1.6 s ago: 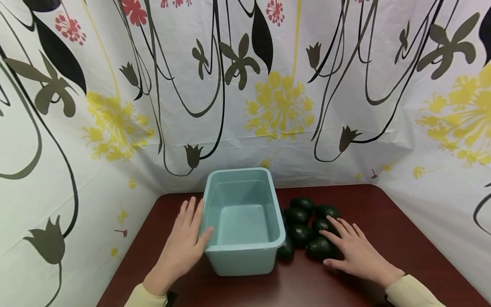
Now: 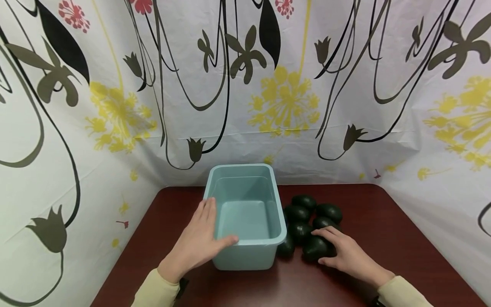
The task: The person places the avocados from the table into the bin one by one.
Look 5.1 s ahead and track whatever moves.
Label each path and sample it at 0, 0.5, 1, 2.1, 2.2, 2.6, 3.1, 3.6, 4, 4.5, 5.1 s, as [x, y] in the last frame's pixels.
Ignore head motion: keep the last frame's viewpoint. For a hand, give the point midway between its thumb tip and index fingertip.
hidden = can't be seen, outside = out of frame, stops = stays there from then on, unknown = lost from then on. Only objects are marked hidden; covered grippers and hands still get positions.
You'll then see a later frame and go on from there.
dark green avocado: [317, 248] [318, 240] [324, 227] [303, 205] [300, 204] [290, 201] [276, 198] [260, 198] [254, 201] [251, 202] [251, 205]
right hand: [320, 247] [321, 240] [323, 226] [305, 203] [303, 203] [292, 201] [278, 197] [262, 198] [256, 201] [252, 202] [251, 205]

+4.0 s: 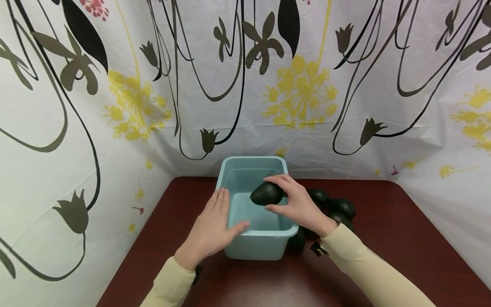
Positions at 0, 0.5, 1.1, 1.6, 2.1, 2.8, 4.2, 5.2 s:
dark green avocado: [267, 194] [264, 195] [263, 198] [263, 200] [258, 219] hidden hidden hidden
right hand: [269, 194] [265, 195] [264, 198] [264, 201] [263, 200] [265, 194] [304, 204] [299, 236]

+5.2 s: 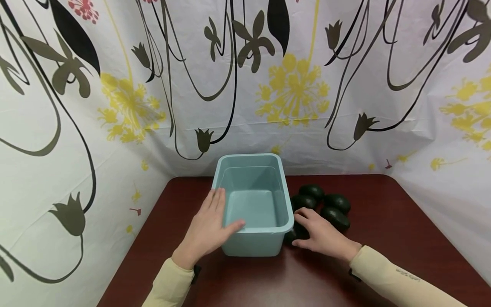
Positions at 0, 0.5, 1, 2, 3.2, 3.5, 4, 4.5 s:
dark green avocado: [292, 235] [294, 237] [299, 238] [304, 229] [314, 208] [314, 204] [314, 196] [310, 189]
right hand: [294, 231] [294, 235] [300, 238] [303, 227] [313, 208] [315, 204] [315, 196] [311, 190]

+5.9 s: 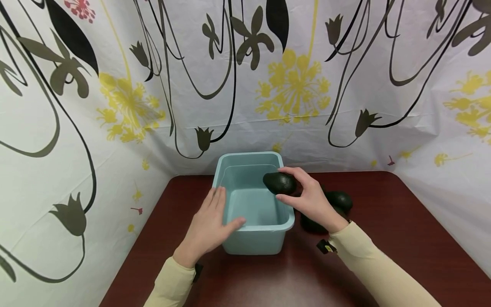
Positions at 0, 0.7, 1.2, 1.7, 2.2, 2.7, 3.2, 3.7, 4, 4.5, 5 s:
dark green avocado: [280, 183] [270, 184] [265, 185] [265, 189] [265, 192] [266, 197] [238, 198] stops
right hand: [282, 184] [270, 184] [266, 187] [265, 191] [264, 194] [264, 199] [263, 198] [262, 195] [265, 190] [272, 188] [281, 190]

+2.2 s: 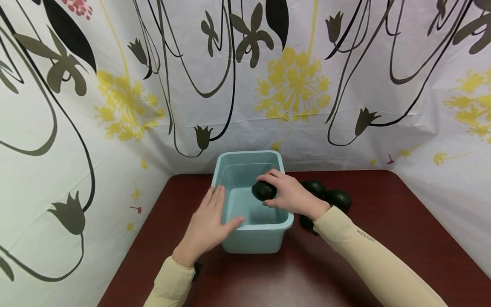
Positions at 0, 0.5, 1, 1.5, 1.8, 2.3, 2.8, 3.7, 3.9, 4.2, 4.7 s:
dark green avocado: [265, 191] [265, 196] [237, 197] stops
right hand: [264, 193] [264, 198] [262, 197] [261, 194] [265, 189] [272, 187] [280, 189] [303, 200] [305, 204] [311, 210] [312, 216]

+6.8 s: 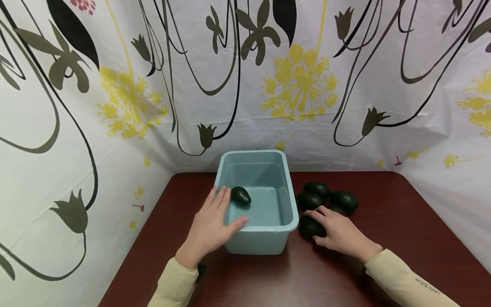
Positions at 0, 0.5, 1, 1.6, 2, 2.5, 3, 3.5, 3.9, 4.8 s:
dark green avocado: [313, 227] [314, 223] [318, 217] [320, 213] [322, 210] [322, 206] [321, 199] [319, 195] [314, 191] [298, 188]
right hand: [314, 225] [316, 221] [318, 215] [320, 211] [322, 207] [321, 203] [321, 197] [318, 191] [314, 187] [298, 186]

